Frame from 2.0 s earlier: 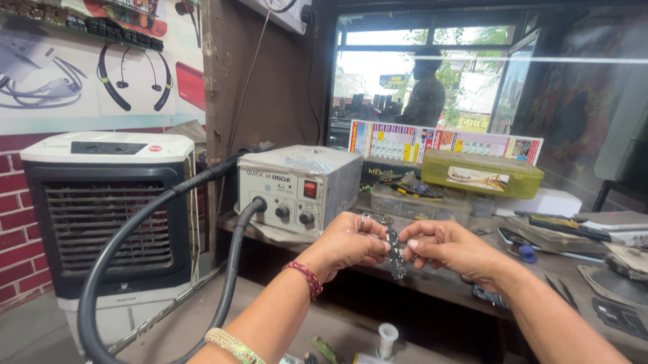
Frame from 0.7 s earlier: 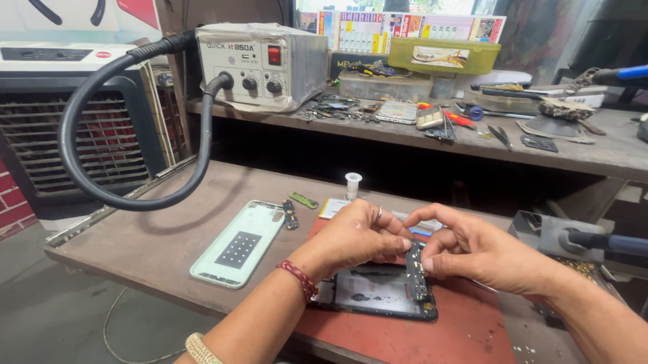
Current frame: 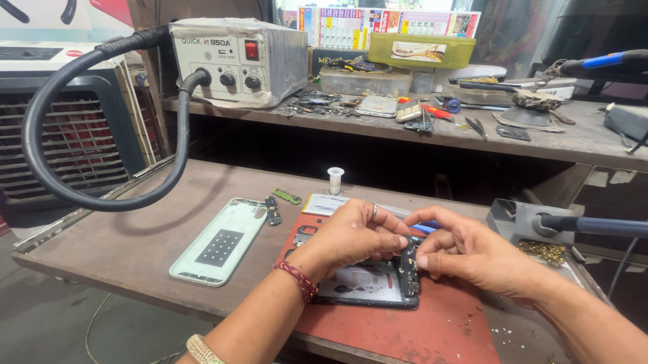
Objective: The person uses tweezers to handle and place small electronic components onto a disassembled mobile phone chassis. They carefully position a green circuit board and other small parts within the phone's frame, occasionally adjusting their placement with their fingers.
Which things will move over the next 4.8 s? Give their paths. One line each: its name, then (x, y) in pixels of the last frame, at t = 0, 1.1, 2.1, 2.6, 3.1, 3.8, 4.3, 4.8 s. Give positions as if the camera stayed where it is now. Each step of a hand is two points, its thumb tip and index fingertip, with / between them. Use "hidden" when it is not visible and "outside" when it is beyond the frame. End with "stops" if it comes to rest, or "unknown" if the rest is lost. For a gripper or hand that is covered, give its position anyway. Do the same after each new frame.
black circuit board with round gold patch: (409, 269) (398, 256) (404, 266) (403, 265) (405, 251) (402, 236) (398, 268) (403, 271)
left hand: (404, 242)/(411, 237) (397, 224)/(406, 222) (397, 240)/(405, 223) (396, 244)/(402, 224) (402, 239)/(403, 214) (383, 217)/(375, 189) (395, 236)/(399, 209) (400, 242)/(404, 213)
right hand: (419, 262)/(405, 227) (400, 243)/(393, 223) (407, 253)/(399, 229) (407, 257)/(398, 230) (410, 241)/(402, 219) (413, 229)/(413, 230) (412, 230)/(408, 232) (406, 254)/(403, 247)

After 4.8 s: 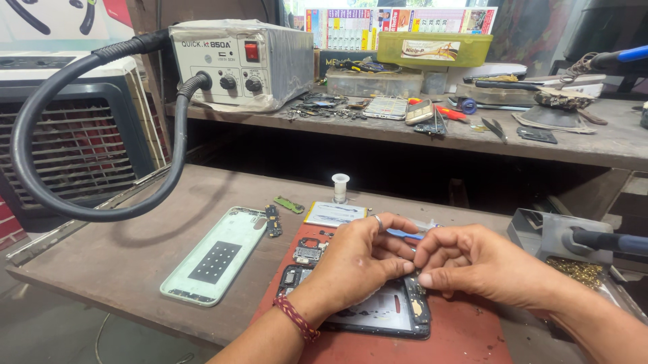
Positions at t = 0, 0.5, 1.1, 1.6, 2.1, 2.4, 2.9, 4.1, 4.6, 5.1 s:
black circuit board with round gold patch: (416, 298) (414, 302) (415, 301) (414, 310) (420, 311) stops
left hand: (413, 265)/(417, 231) (411, 269)/(423, 240) (414, 276)/(430, 239) (417, 291)/(429, 239) (422, 305)/(429, 250) (421, 308)/(427, 255) (424, 313)/(431, 261) (425, 319)/(424, 261) (410, 282)/(418, 248) (413, 314)/(422, 257)
right hand: (419, 279)/(416, 270) (417, 280)/(417, 274) (422, 272)/(420, 270) (430, 256)/(432, 261) (432, 258)/(435, 266) (433, 259)/(435, 265) (435, 273)/(433, 271) (433, 272)/(433, 274) (426, 290)/(424, 284) (418, 306)/(415, 285)

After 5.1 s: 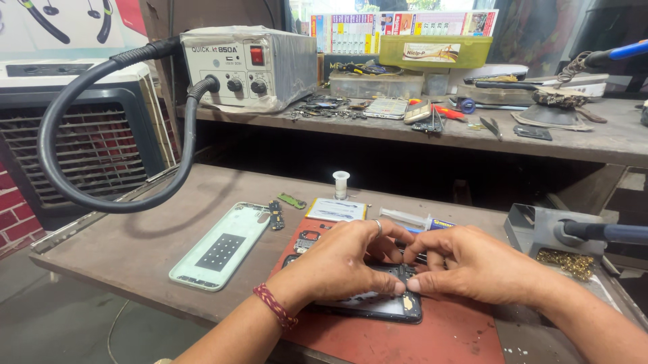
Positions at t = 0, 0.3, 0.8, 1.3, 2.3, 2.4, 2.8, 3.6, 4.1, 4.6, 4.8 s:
black circuit board with round gold patch: (408, 291) (410, 284) (384, 220) (358, 168) (361, 99) (362, 112) stops
left hand: (400, 294)/(411, 243) (409, 267)/(411, 229) (383, 213)/(393, 190) (357, 161)/(363, 158) (335, 77)/(338, 72) (338, 74)/(340, 71) (342, 75)/(344, 74) (321, 82)/(328, 77) (318, 84)/(323, 80) (330, 81)/(338, 75) (344, 80)/(353, 76)
right hand: (406, 288)/(405, 270) (416, 261)/(421, 257) (422, 222)/(426, 226) (381, 177)/(380, 169) (375, 92)/(377, 88) (375, 99)/(373, 96) (396, 100)/(388, 94) (378, 95)/(374, 92) (371, 90)/(362, 93) (403, 108)/(398, 98) (405, 108)/(399, 98)

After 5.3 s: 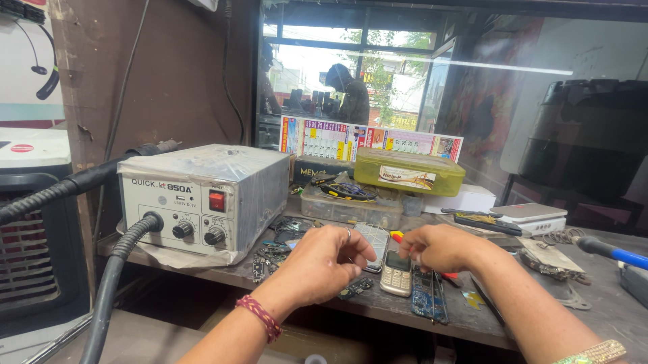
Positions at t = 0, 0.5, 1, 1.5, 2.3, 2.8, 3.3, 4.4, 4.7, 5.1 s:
left hand: (354, 270)/(367, 260) (306, 251)/(319, 240) (289, 256)/(302, 251) (280, 260)/(291, 251) (263, 260)/(280, 246) (249, 263)/(262, 253) (247, 267)/(258, 256) outside outside outside
right hand: (417, 256)/(404, 256) (378, 261)/(369, 256) (331, 275)/(329, 259) (322, 264)/(319, 256) (343, 268)/(341, 260) (294, 284)/(304, 267) (303, 263)/(310, 264) outside outside outside

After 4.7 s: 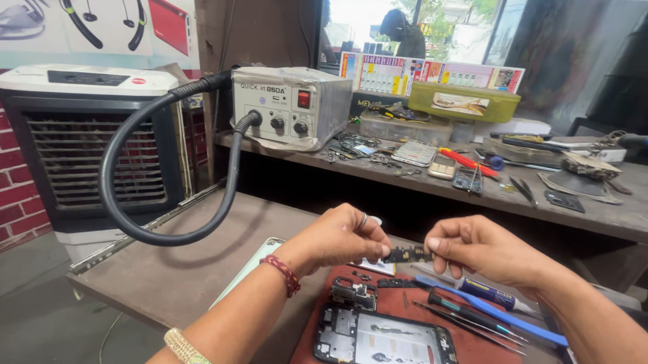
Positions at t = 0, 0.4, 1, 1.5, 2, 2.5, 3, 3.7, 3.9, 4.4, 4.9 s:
black circuit board with rectangular gold plate: (408, 255) (435, 302) (458, 313) (456, 336) (462, 345) (462, 346) (461, 349) (459, 348) (459, 348) (459, 350) (458, 355)
left hand: (386, 252)/(388, 252) (412, 288)/(410, 286) (442, 326)/(435, 313) (450, 315)/(456, 306) (460, 327)/(461, 312) (457, 331)/(458, 315) (455, 338)/(452, 319) (443, 316)/(451, 307) (438, 325)/(450, 310) (437, 326)/(444, 314) (437, 326)/(444, 315)
right hand: (426, 244)/(429, 261) (457, 297)/(452, 306) (468, 293)/(463, 297) (467, 306)/(461, 304) (465, 307)/(459, 306) (460, 306)/(456, 310) (451, 312)/(448, 317) (451, 314)/(452, 314) (451, 314)/(449, 314) (450, 316)/(443, 316) (450, 325)/(442, 319)

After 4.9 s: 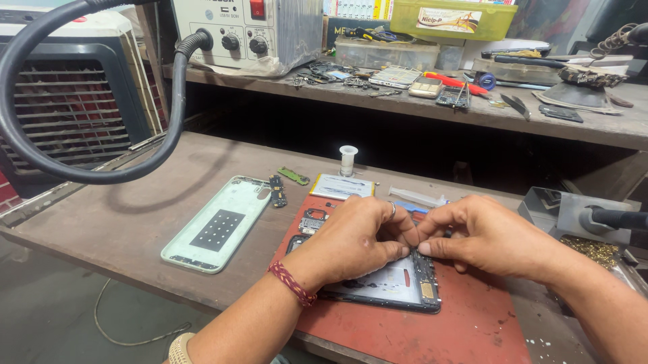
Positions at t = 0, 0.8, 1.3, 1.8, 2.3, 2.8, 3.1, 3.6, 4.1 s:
black circuit board with rectangular gold plate: (425, 279) (426, 280) (427, 278) (425, 278) (427, 280) (429, 282) (431, 281) (420, 231) (340, 182)
left hand: (402, 251)/(411, 240) (405, 250)/(411, 242) (402, 249)/(411, 240) (404, 252)/(412, 243) (426, 275)/(411, 246) (427, 278)/(407, 250) (427, 249)/(414, 237) (417, 219)/(425, 191) (343, 170)/(361, 154)
right hand: (418, 250)/(410, 247) (419, 249)/(412, 247) (420, 249)/(415, 246) (419, 249)/(411, 246) (421, 250)/(415, 246) (421, 251)/(414, 247) (423, 242)/(417, 236) (440, 202)/(433, 195) (419, 206)/(421, 203)

